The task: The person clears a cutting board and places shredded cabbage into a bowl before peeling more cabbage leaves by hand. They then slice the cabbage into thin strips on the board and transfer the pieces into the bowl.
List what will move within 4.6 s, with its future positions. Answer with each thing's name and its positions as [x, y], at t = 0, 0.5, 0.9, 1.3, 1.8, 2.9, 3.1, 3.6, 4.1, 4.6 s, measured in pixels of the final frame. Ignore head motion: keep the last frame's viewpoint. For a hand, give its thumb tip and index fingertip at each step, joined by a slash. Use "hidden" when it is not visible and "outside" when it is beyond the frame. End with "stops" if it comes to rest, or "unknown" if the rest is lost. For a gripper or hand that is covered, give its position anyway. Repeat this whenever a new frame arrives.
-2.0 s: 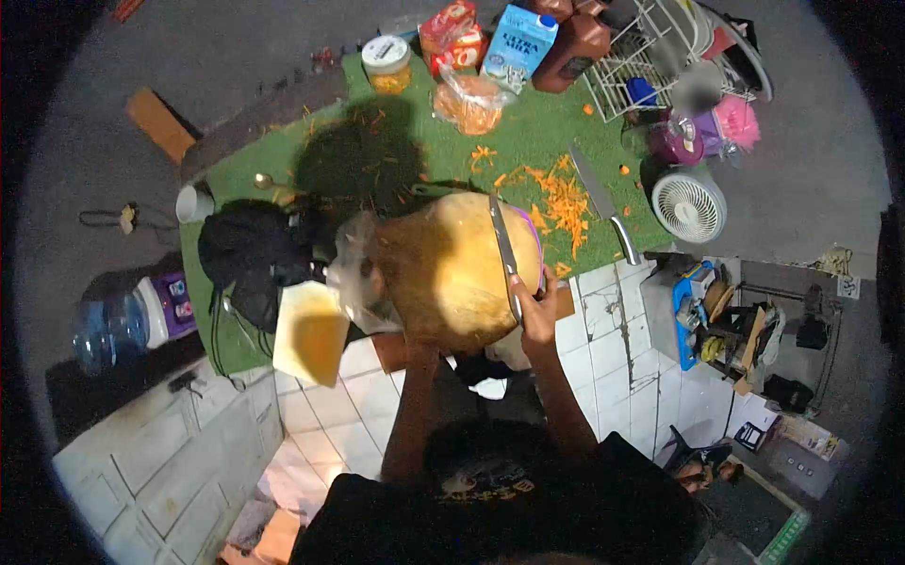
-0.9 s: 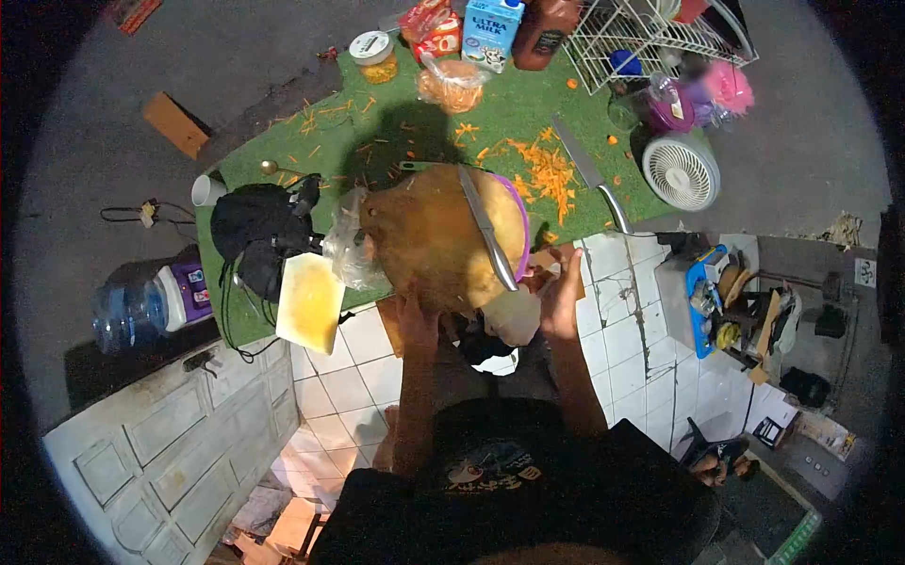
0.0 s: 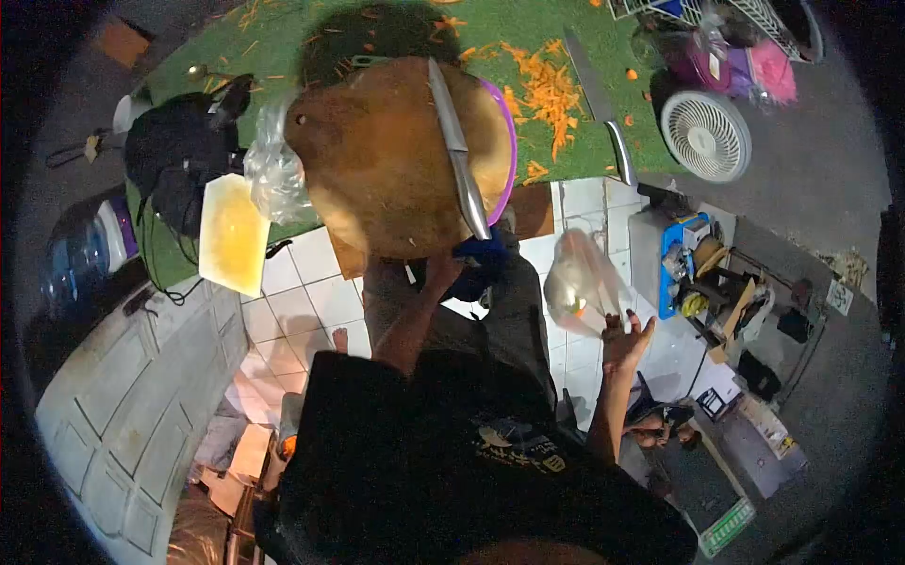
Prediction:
round wooden cutting board: [400, 158] [400, 158] [400, 158] [400, 158] [400, 158] [356, 156] [321, 155] [365, 148] [384, 164] [390, 164]
white plastic bag of vegetables: [583, 282] [579, 301] [637, 296] [739, 233] outside [558, 13] stops
blue cloth: [478, 264] [376, 338] [346, 403] [372, 314] stops
pile of carrot peels: [547, 90] [547, 90] [547, 90] [547, 90] [547, 90] [547, 90] [547, 90] [518, 100] [512, 90] [564, 87]
left hand: [460, 261]/[450, 238] [342, 381]/[319, 369] [322, 389]/[308, 375] [276, 402]/[283, 377] [166, 341]/[180, 317] [232, 218]/[228, 197] [155, 216]/[168, 184] [354, 241]/[332, 233] [349, 240]/[341, 234] [277, 244]/[262, 236]
right hand: [655, 318]/[629, 311] [647, 322]/[620, 321] [742, 341]/[717, 347] unknown

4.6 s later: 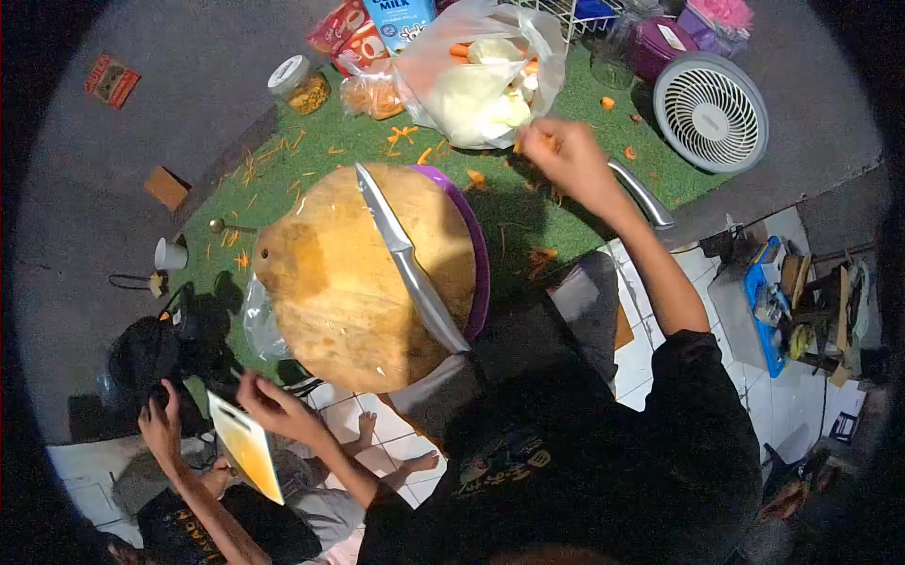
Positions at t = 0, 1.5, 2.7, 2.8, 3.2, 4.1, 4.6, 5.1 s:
round wooden cutting board: [368, 278] [368, 278] [368, 278] [368, 278] [368, 278] [352, 287] [343, 203] [595, 112]
slim steel knife: [403, 253] [403, 253] [403, 253] [403, 253] [403, 253] [394, 211] [511, 154] [769, 167]
pile of carrot peels: [527, 144] [206, 334] [238, 266] stops
small clear plastic bag: [263, 319] [243, 334] [213, 354] [212, 354] [208, 362] stops
left hand: [264, 378]/[251, 368] [182, 354]/[168, 350] [152, 380]/[136, 381] [158, 376]/[141, 374] [242, 366]/[230, 349] [267, 334]/[273, 313] [217, 292]/[228, 259] [235, 286]/[248, 265]
right hand: [520, 134]/[529, 146] [191, 355]/[207, 352] [197, 265]/[219, 261] [195, 262]/[214, 257] [184, 244]/[193, 240] [407, 266]/[404, 212] [502, 180]/[481, 173] [728, 205]/[708, 177]

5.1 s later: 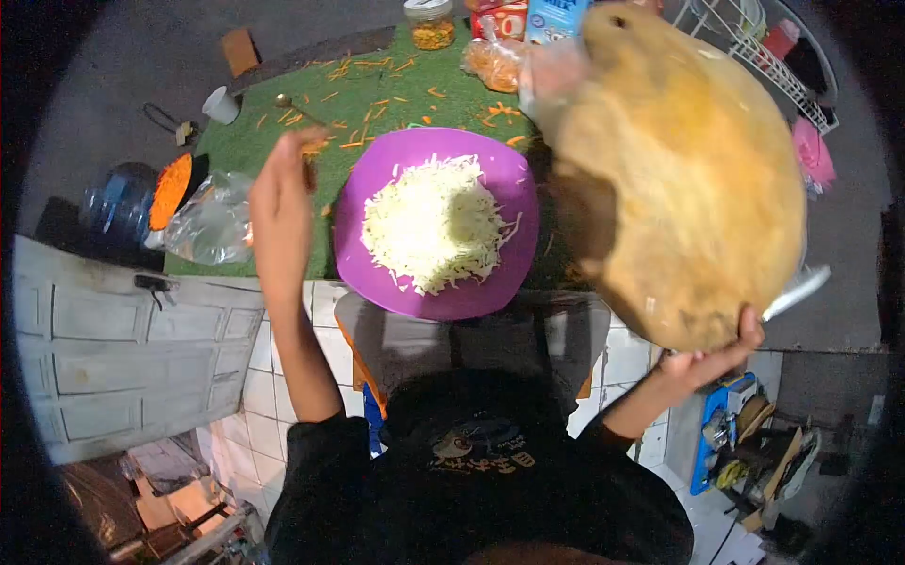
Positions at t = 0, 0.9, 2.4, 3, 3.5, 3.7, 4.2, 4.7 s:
round wooden cutting board: [676, 184] [685, 220] [677, 239] [576, 273] [498, 262] [484, 254] [478, 246] [478, 246]
slim steel knife: [792, 294] [771, 313] [763, 338] [692, 305] [602, 297] [578, 260] [508, 132] [508, 114]
purple bowl of shredded cabbage: [437, 223] [444, 224] [414, 103] stops
red bowl of shredded carrot: hidden hidden [448, 230] [301, 210] [298, 203] stops
left hand: [315, 147]/[330, 138] [362, 276]/[371, 255] [378, 204]/[361, 172] [251, 248]/[249, 229] [393, 317]/[385, 268] [457, 338]/[471, 287] [462, 342]/[471, 280] [463, 340]/[470, 278]
right hand: [752, 303]/[743, 277] [731, 323]/[727, 302] [716, 351]/[713, 330] [649, 338]/[641, 318] [584, 271]/[581, 287] [560, 265]/[571, 287] [506, 162]/[525, 159] [512, 146]/[525, 138]

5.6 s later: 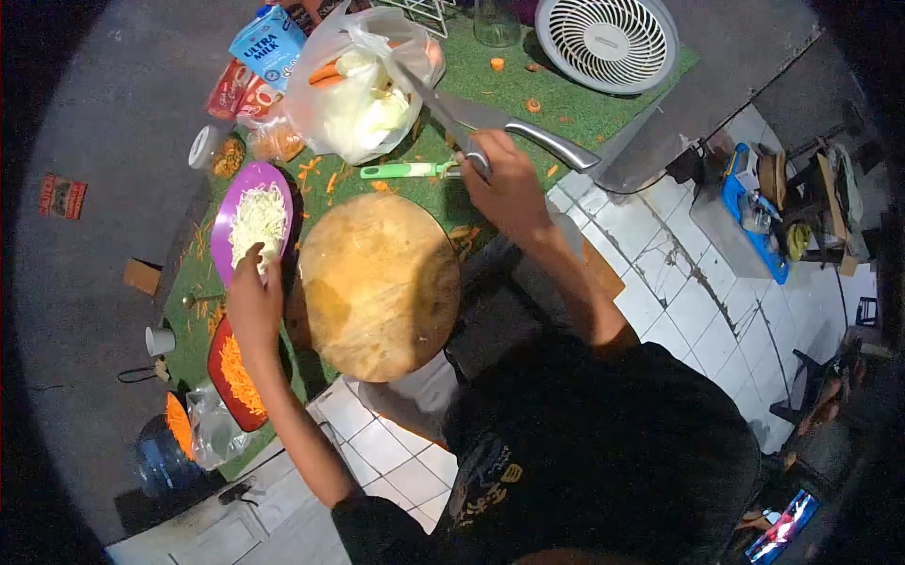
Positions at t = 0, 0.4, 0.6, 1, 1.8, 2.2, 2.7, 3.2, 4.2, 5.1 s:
round wooden cutting board: [378, 288] [377, 284] [372, 276] [367, 266] stops
slim steel knife: [451, 129] [518, 125] [521, 124] [529, 112] [511, 84] [521, 88] stops
cabbage wedge: hidden hidden hidden hidden hidden hidden hidden [366, 108] [368, 115] [297, 148]
left hand: [280, 262]/[266, 248] [422, 375]/[384, 316] [417, 365]/[385, 305] [406, 354]/[382, 292] [405, 340]/[368, 314] [358, 330]/[355, 321] [372, 86]/[357, 41] [284, 125]/[275, 127] [377, 76]/[348, 60] [245, 159]/[279, 147]
right hand: [464, 156]/[472, 149] [490, 146]/[491, 151] [488, 149]/[492, 148] [533, 148]/[534, 122] [532, 91]/[530, 74] [552, 116]/[552, 97] [583, 193]/[575, 180] [554, 199]/[541, 189] [569, 198]/[559, 190] [467, 195]/[453, 185]

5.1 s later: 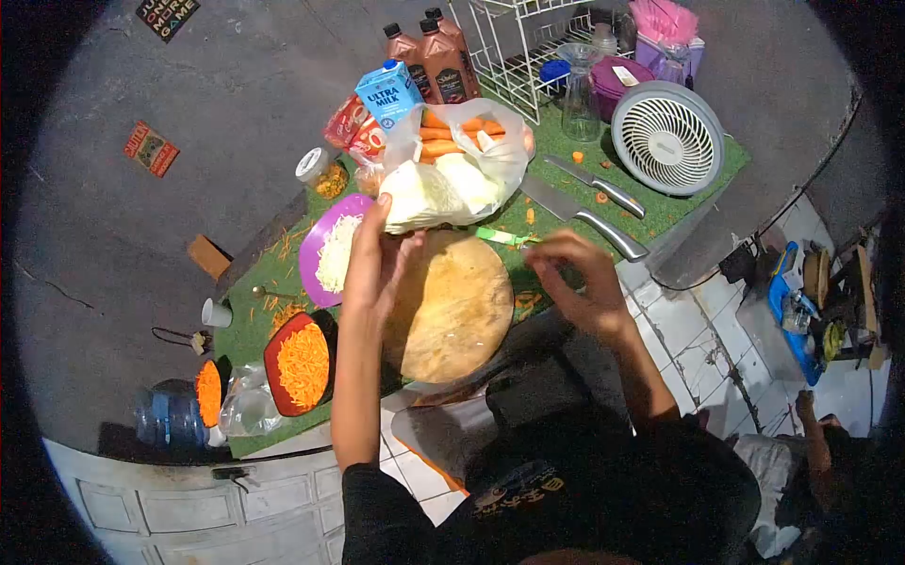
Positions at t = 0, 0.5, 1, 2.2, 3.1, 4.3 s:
cabbage wedge: [420, 198] [331, 172] [262, 122] [291, 137] [296, 143] [297, 147]
left hand: [383, 194]/[405, 192] [257, 145]/[332, 138] [249, 146]/[223, 121] [288, 166]/[249, 134] [286, 173]/[253, 132] [287, 165]/[245, 131]
right hand: [540, 263]/[531, 254] [346, 233]/[310, 121] [288, 175]/[260, 84] [279, 166]/[280, 110] [278, 172]/[284, 113] [286, 195]/[289, 97]

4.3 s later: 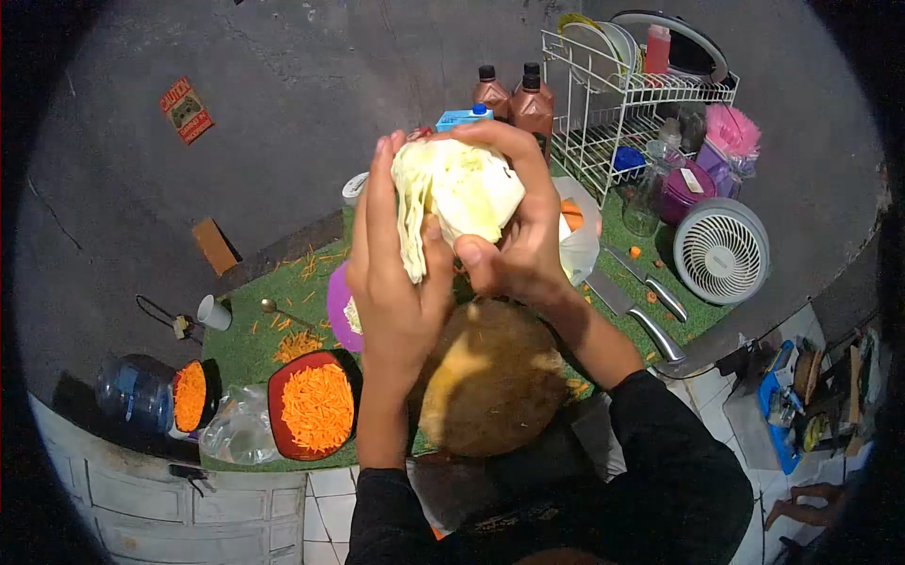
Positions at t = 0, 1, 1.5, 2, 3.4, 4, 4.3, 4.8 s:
cabbage wedge: [454, 198] [418, 233] [432, 278] [453, 291] [417, 220] [431, 232] [437, 240] [451, 242]
left hand: [428, 214]/[381, 144] [455, 305]/[316, 188] [424, 290]/[329, 264] [451, 295]/[353, 254] [391, 226]/[384, 168] [390, 208]/[392, 172] [400, 211]/[395, 171] [412, 203]/[408, 178]
right hand: [441, 262]/[459, 127] [421, 321]/[445, 157] [442, 362]/[472, 213] [482, 357]/[472, 215] [434, 269]/[425, 200] [479, 266]/[435, 226] [478, 276]/[440, 255] [484, 278]/[475, 265]

